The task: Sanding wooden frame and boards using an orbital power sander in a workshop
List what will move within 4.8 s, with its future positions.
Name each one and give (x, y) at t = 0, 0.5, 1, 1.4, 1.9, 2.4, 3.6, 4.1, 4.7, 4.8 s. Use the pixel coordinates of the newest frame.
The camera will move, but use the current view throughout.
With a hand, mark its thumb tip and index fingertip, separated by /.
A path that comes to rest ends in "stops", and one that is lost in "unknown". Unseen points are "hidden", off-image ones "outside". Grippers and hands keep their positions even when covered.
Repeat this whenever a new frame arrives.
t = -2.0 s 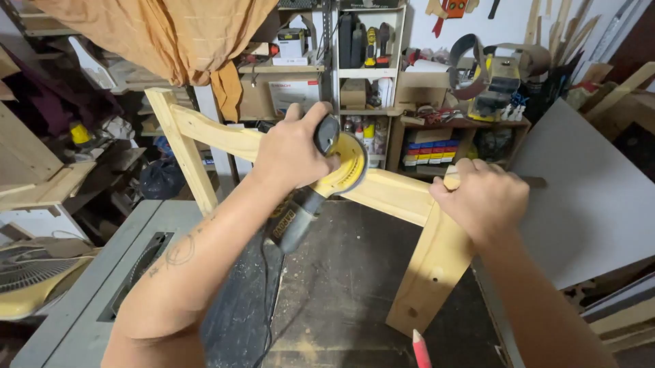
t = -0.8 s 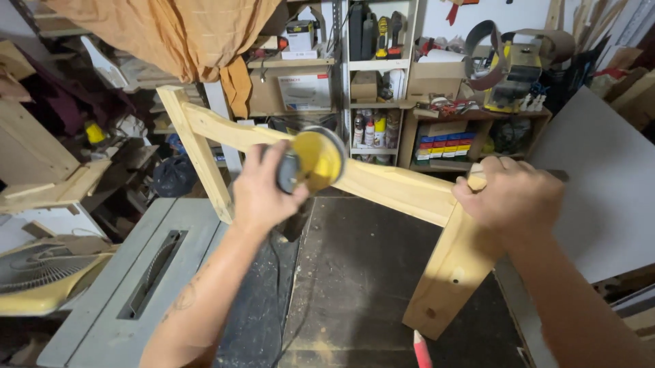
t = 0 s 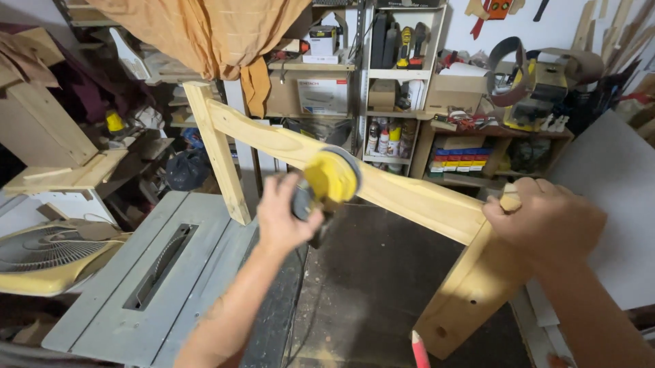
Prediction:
yellow and black orbital sander: (322, 186) (310, 157) (331, 155) (363, 164) (385, 175) (397, 168) (429, 194) (437, 213) (445, 223) (438, 218)
pine wooden frame with two legs: (368, 184) (361, 175) (376, 184) (403, 194) (437, 205) (440, 214) (456, 239) (456, 238) (467, 242) (459, 241)
left hand: (317, 205)/(299, 174) (312, 141)/(307, 105) (341, 131)/(350, 85) (390, 133)/(396, 92) (413, 153)/(410, 105) (432, 143)/(431, 90) (458, 175)/(449, 115) (453, 206)/(446, 143) (449, 225)/(446, 161) (444, 212)/(445, 151)
right hand: (508, 197)/(526, 210) (506, 193)/(524, 205) (496, 194)/(516, 199) (494, 194)/(518, 201) (489, 195)/(514, 193) (496, 192)/(497, 194) (497, 201)/(505, 206) stops

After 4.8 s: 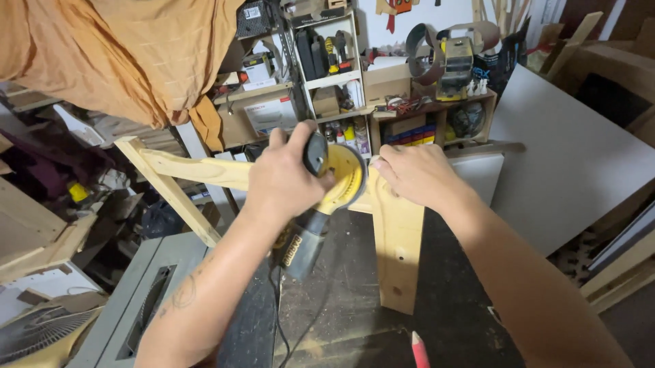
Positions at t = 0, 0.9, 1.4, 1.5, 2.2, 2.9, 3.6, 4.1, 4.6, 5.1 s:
yellow and black orbital sander: (327, 186) (335, 194) (329, 174) (332, 178) (292, 199) (279, 189) (319, 188) (259, 185) (187, 193) (181, 195)
pine wooden frame with two legs: (365, 202) (376, 199) (368, 198) (370, 198) (337, 186) (326, 183) (361, 185) (307, 186) (275, 183) (293, 186)
left hand: (329, 180)/(318, 133) (334, 207)/(316, 159) (342, 150)/(330, 108) (342, 163)/(330, 119) (290, 212)/(263, 177) (274, 191)/(258, 150) (318, 209)/(303, 170) (257, 176)/(241, 145) (185, 182)/(166, 150) (180, 184)/(161, 145)
right hand: (379, 165)/(392, 167) (381, 163)/(392, 163) (382, 162)/(392, 164) (383, 160)/(394, 162) (386, 162)/(398, 162) (384, 161)/(396, 162) (381, 157)/(393, 156) (383, 160)/(397, 159) (309, 192)/(331, 180) (351, 197)/(381, 183)

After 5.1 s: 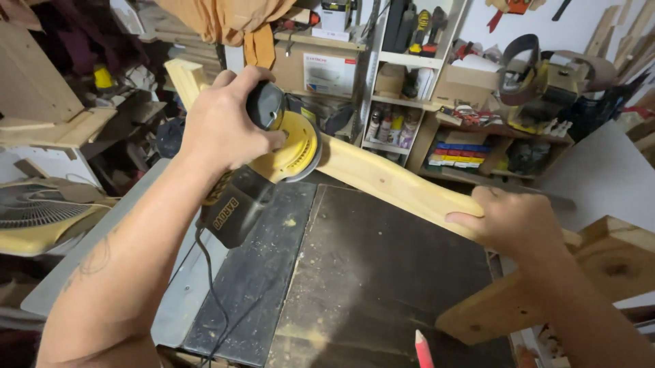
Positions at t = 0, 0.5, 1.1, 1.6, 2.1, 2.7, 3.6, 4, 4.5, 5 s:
yellow and black orbital sander: (272, 153) (390, 164) (424, 174) (402, 165) (278, 130) (267, 111) (263, 136) (268, 138) (270, 149) (281, 150)
pine wooden frame with two legs: (379, 180) (418, 191) (457, 202) (438, 194) (403, 180) (393, 179) (399, 173) stops
left hand: (277, 140)/(270, 81) (407, 154)/(401, 96) (468, 155)/(477, 107) (435, 153)/(432, 96) (295, 102)/(279, 61) (286, 79)/(277, 45) (254, 122)/(255, 80) (266, 134)/(251, 88) (265, 159)/(241, 123) (275, 150)/(265, 106)
right hand: (447, 220)/(495, 221) (475, 225)/(503, 206) (485, 229)/(514, 193) (482, 227)/(506, 207) (433, 204)/(449, 184) (428, 208)/(460, 199) (431, 202)/(462, 183) stops

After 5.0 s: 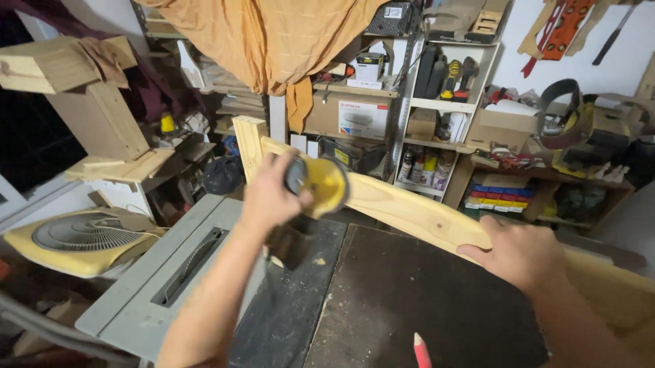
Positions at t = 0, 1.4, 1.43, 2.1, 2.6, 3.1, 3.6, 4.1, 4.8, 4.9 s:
yellow and black orbital sander: (313, 192) (325, 183) (320, 182) (211, 217) (246, 200) (255, 179) (254, 200) (269, 168) (272, 243) (273, 243)
pine wooden frame with two legs: (430, 219) (433, 217) (430, 214) (399, 224) (409, 233) (406, 229) (409, 231) stops
left hand: (308, 192)/(301, 152) (326, 176)/(325, 137) (321, 179)/(320, 139) (210, 229)/(198, 179) (246, 182)/(245, 137) (265, 145)/(264, 102) (247, 182)/(245, 139) (284, 130)/(281, 106) (267, 254)/(251, 223) (268, 257)/(250, 226)
right hand: (464, 250)/(496, 233) (445, 238)/(476, 229) (437, 234)/(467, 223) (419, 241)/(460, 228) (412, 248)/(453, 235) (407, 244)/(451, 234) (407, 242)/(452, 235) (406, 241)/(451, 233) (418, 239)/(458, 226) (421, 239)/(461, 226)

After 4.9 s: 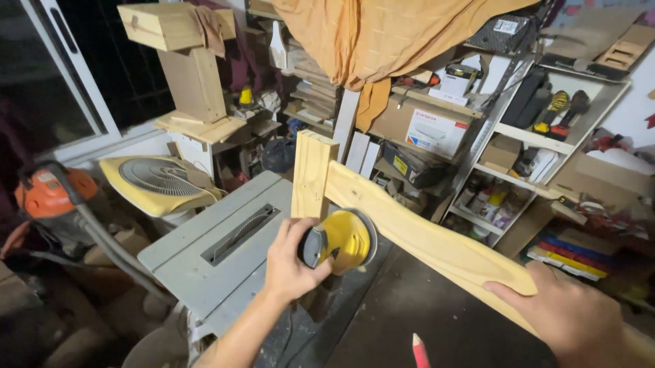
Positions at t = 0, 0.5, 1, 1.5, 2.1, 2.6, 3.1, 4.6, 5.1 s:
yellow and black orbital sander: (336, 245) (338, 217) (340, 204) (434, 259) (342, 199) (389, 204) (390, 208) (338, 201) (349, 197)
left hand: (327, 257)/(317, 222) (333, 236)/(326, 190) (335, 200)/(338, 156) (430, 287)/(443, 234) (337, 207)/(332, 162) (387, 206)/(404, 158) (418, 192)/(435, 146) (328, 206)/(318, 166) (361, 177)/(375, 131)
right hand: (492, 285)/(546, 285) (483, 285)/(540, 300) (474, 286)/(534, 296) (486, 291)/(542, 287) (488, 290)/(534, 266) (475, 296)/(535, 293) (470, 294)/(524, 286) (482, 290)/(538, 296) (477, 294)/(542, 302)

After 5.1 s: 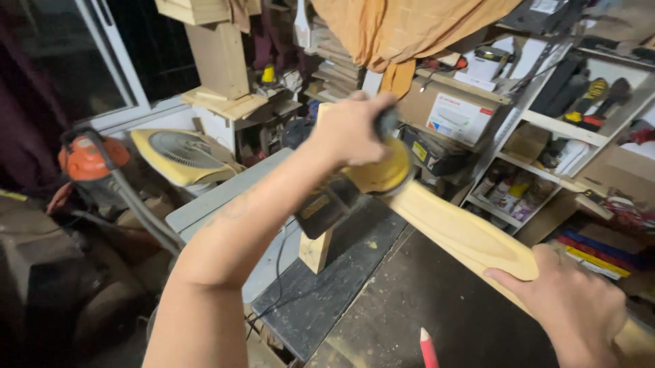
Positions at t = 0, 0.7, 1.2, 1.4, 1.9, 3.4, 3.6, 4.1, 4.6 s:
yellow and black orbital sander: (368, 166) (361, 209) (365, 169) (364, 156) (347, 162) (367, 136) (345, 152) (352, 206) (348, 188)
left hand: (381, 146)/(398, 103) (355, 223)/(348, 187) (364, 175)/(367, 123) (386, 127)/(407, 81) (345, 145)/(360, 106) (398, 107)/(396, 91) (369, 126)/(386, 79) (349, 233)/(344, 207) (348, 203)/(335, 174)
right hand: (487, 271)/(552, 281) (487, 272)/(550, 278) (491, 276)/(546, 250) (486, 278)/(543, 254) (480, 275)/(543, 279) (489, 271)/(547, 259) (490, 275)/(550, 269) (494, 274)/(543, 275) (499, 272)/(545, 274)

